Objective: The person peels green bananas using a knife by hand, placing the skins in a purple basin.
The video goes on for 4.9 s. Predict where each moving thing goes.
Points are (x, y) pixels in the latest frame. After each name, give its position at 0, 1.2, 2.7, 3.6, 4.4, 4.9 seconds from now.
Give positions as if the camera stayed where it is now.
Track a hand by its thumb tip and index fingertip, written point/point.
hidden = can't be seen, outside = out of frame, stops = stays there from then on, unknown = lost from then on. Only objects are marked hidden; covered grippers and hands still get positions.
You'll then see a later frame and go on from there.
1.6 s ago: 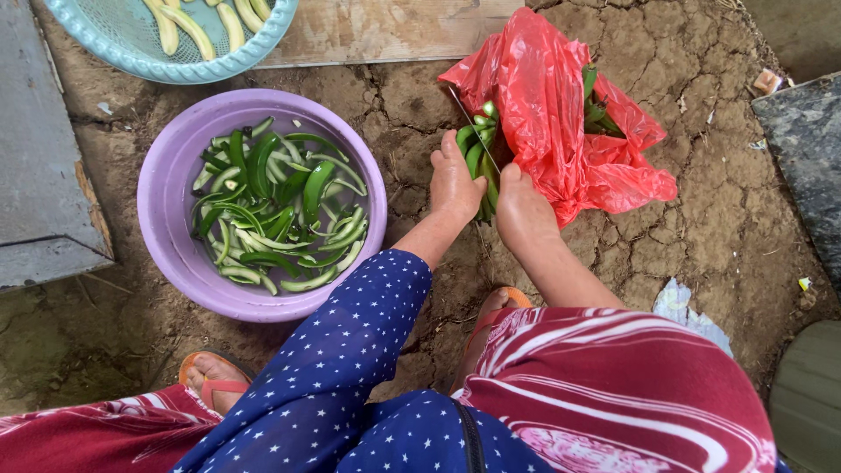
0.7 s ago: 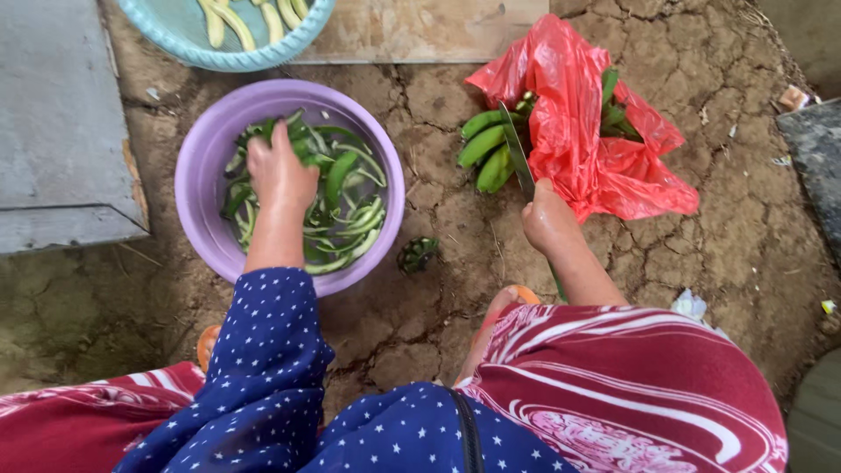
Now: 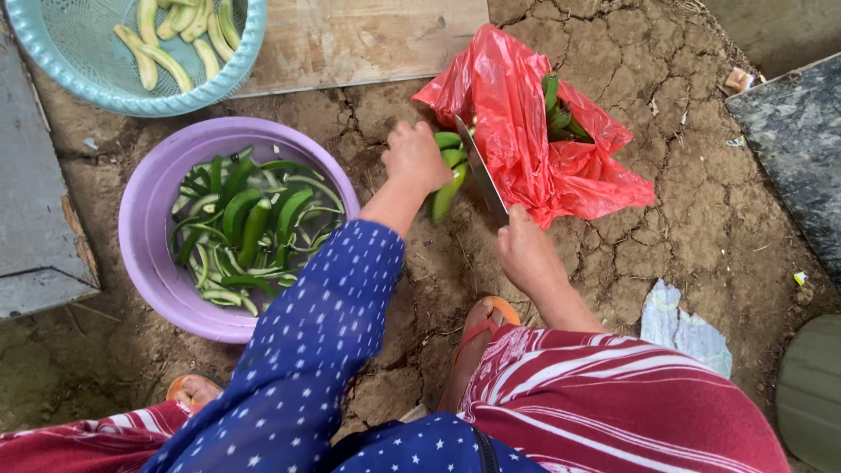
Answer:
knife with green handle: (491, 194) (457, 166) (448, 210) (451, 200) (451, 185) (470, 195)
green banana bunch with stalk: (449, 160) (452, 163) (454, 199) (447, 156) (464, 183) (456, 183)
left hand: (451, 173)/(420, 133) (444, 200)/(425, 151) (414, 217)/(416, 179) (427, 212)/(405, 159) (425, 218)/(402, 165) (339, 168)/(340, 156)
right hand: (503, 227)/(516, 222) (470, 196)/(477, 184) (447, 243)/(445, 211) (467, 237)/(472, 221) (470, 215)/(473, 199) (476, 216)/(480, 200)

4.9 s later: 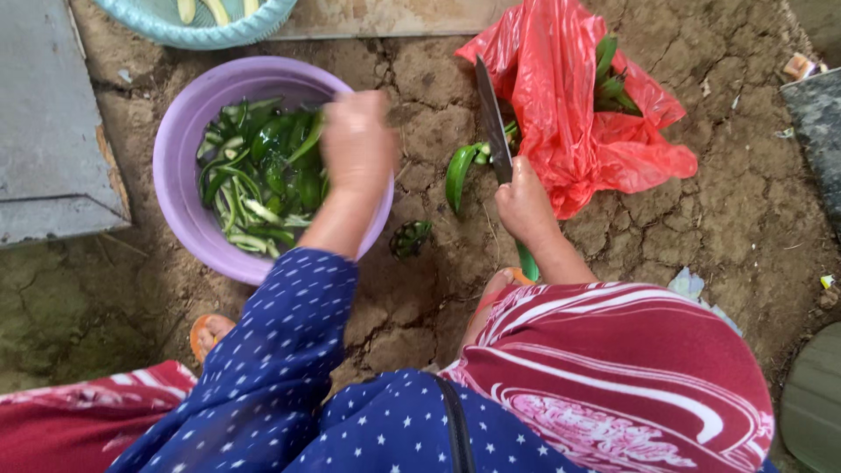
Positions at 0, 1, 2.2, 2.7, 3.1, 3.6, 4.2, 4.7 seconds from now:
knife with green handle: (502, 163) (483, 182) (321, 226) (322, 228) (299, 206) (256, 204) (288, 179) (228, 220)
green banana bunch with stalk: (489, 150) (480, 130) (466, 210) stops
green banana: hidden hidden hidden hidden (304, 185) (262, 201) (285, 199) (242, 192)
left hand: (374, 123)/(376, 110) (455, 167)/(445, 157) (285, 228)/(275, 206) (318, 233)/(291, 211) (312, 197)/(287, 192) (246, 191)/(235, 211) (280, 188)/(255, 202) (223, 188)/(198, 178)
right hand: (506, 184)/(512, 169) (502, 223)/(509, 209) (327, 247)/(336, 238) (323, 247)/(334, 237) (312, 224)/(289, 201) (296, 226)/(263, 175) (313, 204)/(304, 172) (275, 244)/(231, 201)

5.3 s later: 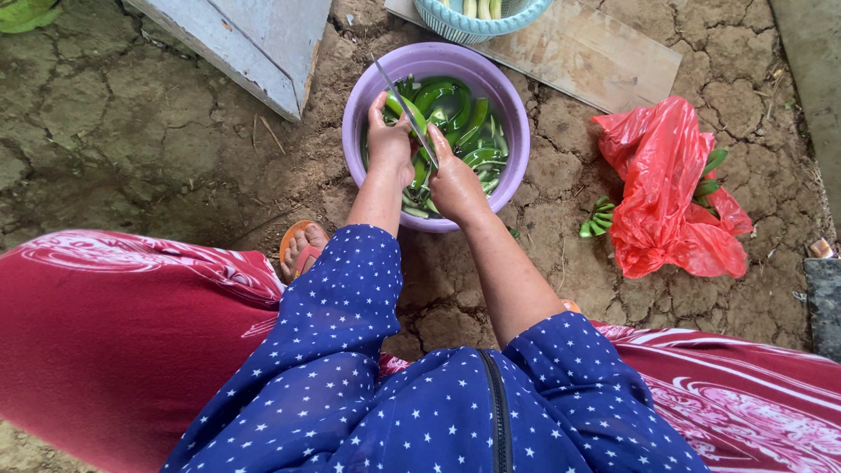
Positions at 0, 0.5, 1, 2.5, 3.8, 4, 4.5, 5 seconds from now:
knife with green handle: (419, 135) (422, 134) (429, 128) (416, 141) (440, 128) (456, 151) (404, 142) (412, 140)
green banana: (409, 116) (419, 121) (428, 152) (415, 133) (424, 157) (420, 151) (395, 130) (407, 131)
left hand: (409, 112)/(386, 93) (419, 127)/(406, 102) (422, 137)/(433, 133) (395, 121)/(406, 120) (419, 143)/(439, 126) (407, 140)/(429, 117) (383, 123)/(386, 122) (402, 119)/(404, 116)
right hand: (441, 178)/(431, 121) (449, 174)/(445, 126) (454, 174)/(447, 134) (440, 176)/(431, 120) (446, 137)/(442, 131) (443, 169)/(439, 171) (433, 182)/(417, 128) (438, 180)/(425, 126)

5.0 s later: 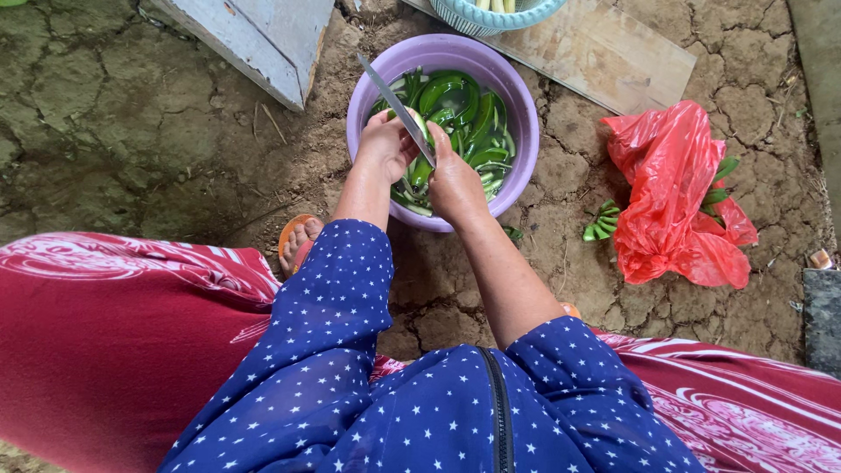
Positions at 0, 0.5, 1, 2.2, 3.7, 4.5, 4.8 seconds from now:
knife with green handle: (418, 135) (428, 125) (439, 117) (390, 146) (392, 145) (427, 130) (468, 143)
green banana: (413, 125) (432, 134) (437, 152) (386, 128) (393, 126) (434, 153) (427, 147)
left hand: (407, 112)/(410, 109) (430, 123)/(431, 113) (440, 135)/(448, 114) (374, 107)/(391, 110) (393, 107)/(402, 112) (431, 132)/(449, 135) (420, 116)/(447, 137)
right hand: (443, 177)/(432, 121) (456, 170)/(448, 119) (463, 165)/(458, 122) (419, 186)/(392, 130) (418, 186)/(404, 129) (455, 169)/(455, 135) (460, 163)/(469, 136)

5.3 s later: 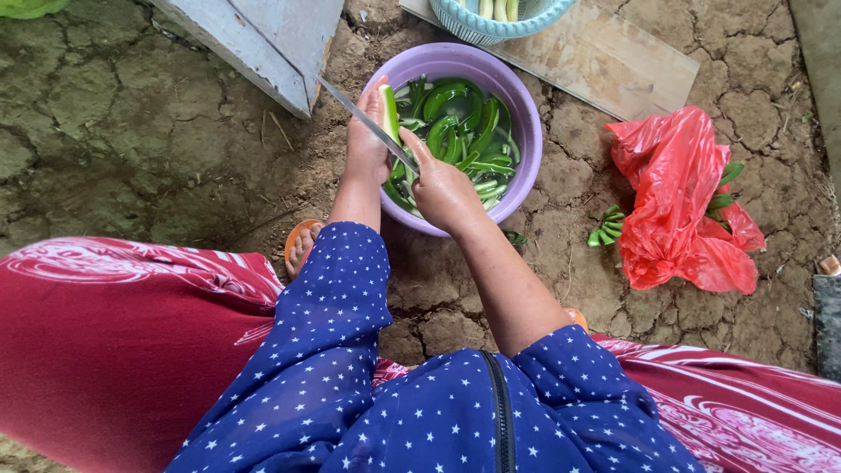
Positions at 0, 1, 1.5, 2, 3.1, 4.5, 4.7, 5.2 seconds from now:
knife with green handle: (396, 148) (420, 134) (436, 123) (434, 143) (497, 139) (464, 181) (471, 162) (452, 137)
green banana: (389, 116) (431, 136) (447, 145) (402, 127) (464, 9) hidden hidden hidden
green banana: hidden hidden hidden hidden hidden (442, 138) (432, 138) (419, 128)
left hand: (372, 91)/(386, 79) (424, 105)/(440, 102) (442, 121)/(455, 121) (383, 106)/(398, 100) outside (440, 160)/(422, 107) (443, 136)/(423, 116) (435, 123)/(409, 113)
right hand: (424, 184)/(405, 125) (454, 169)/(440, 123) (469, 130)/(457, 136) (445, 174)/(447, 162) (484, 155)/(485, 147) (458, 192)/(452, 193) (467, 175)/(463, 160) (454, 171)/(462, 123)

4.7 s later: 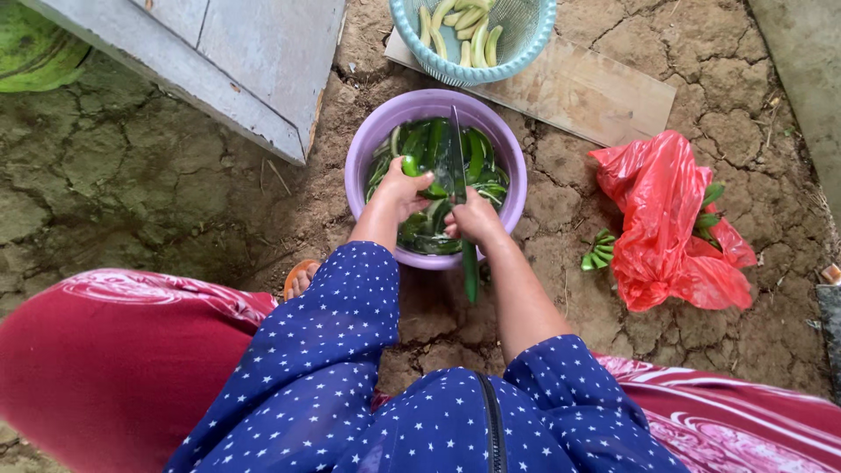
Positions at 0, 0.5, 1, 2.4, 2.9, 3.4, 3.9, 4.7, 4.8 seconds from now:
knife with green handle: (461, 197) (440, 177) (453, 179) (425, 168) (467, 157) (409, 175) (396, 173) (429, 156) (432, 156)
green banana: (422, 177) (408, 170) (428, 173) (430, 172) (424, 180) (375, 154) (380, 144) (432, 161) (432, 161)
left hand: (432, 175)/(413, 157) (423, 165)/(399, 156) (432, 165)/(420, 152) (419, 162)/(435, 150) (417, 170)/(431, 166) (375, 149)/(360, 123) (376, 135)/(363, 106) (427, 149)/(434, 135) (429, 145)/(439, 140)
right hand: (458, 210)/(454, 196) (443, 208)/(448, 163) (446, 193)/(467, 181) (442, 192)/(442, 164) (474, 181)/(484, 147) (431, 207)/(414, 166) (426, 213)/(399, 161) (453, 191)/(443, 150) (460, 194)/(445, 147)

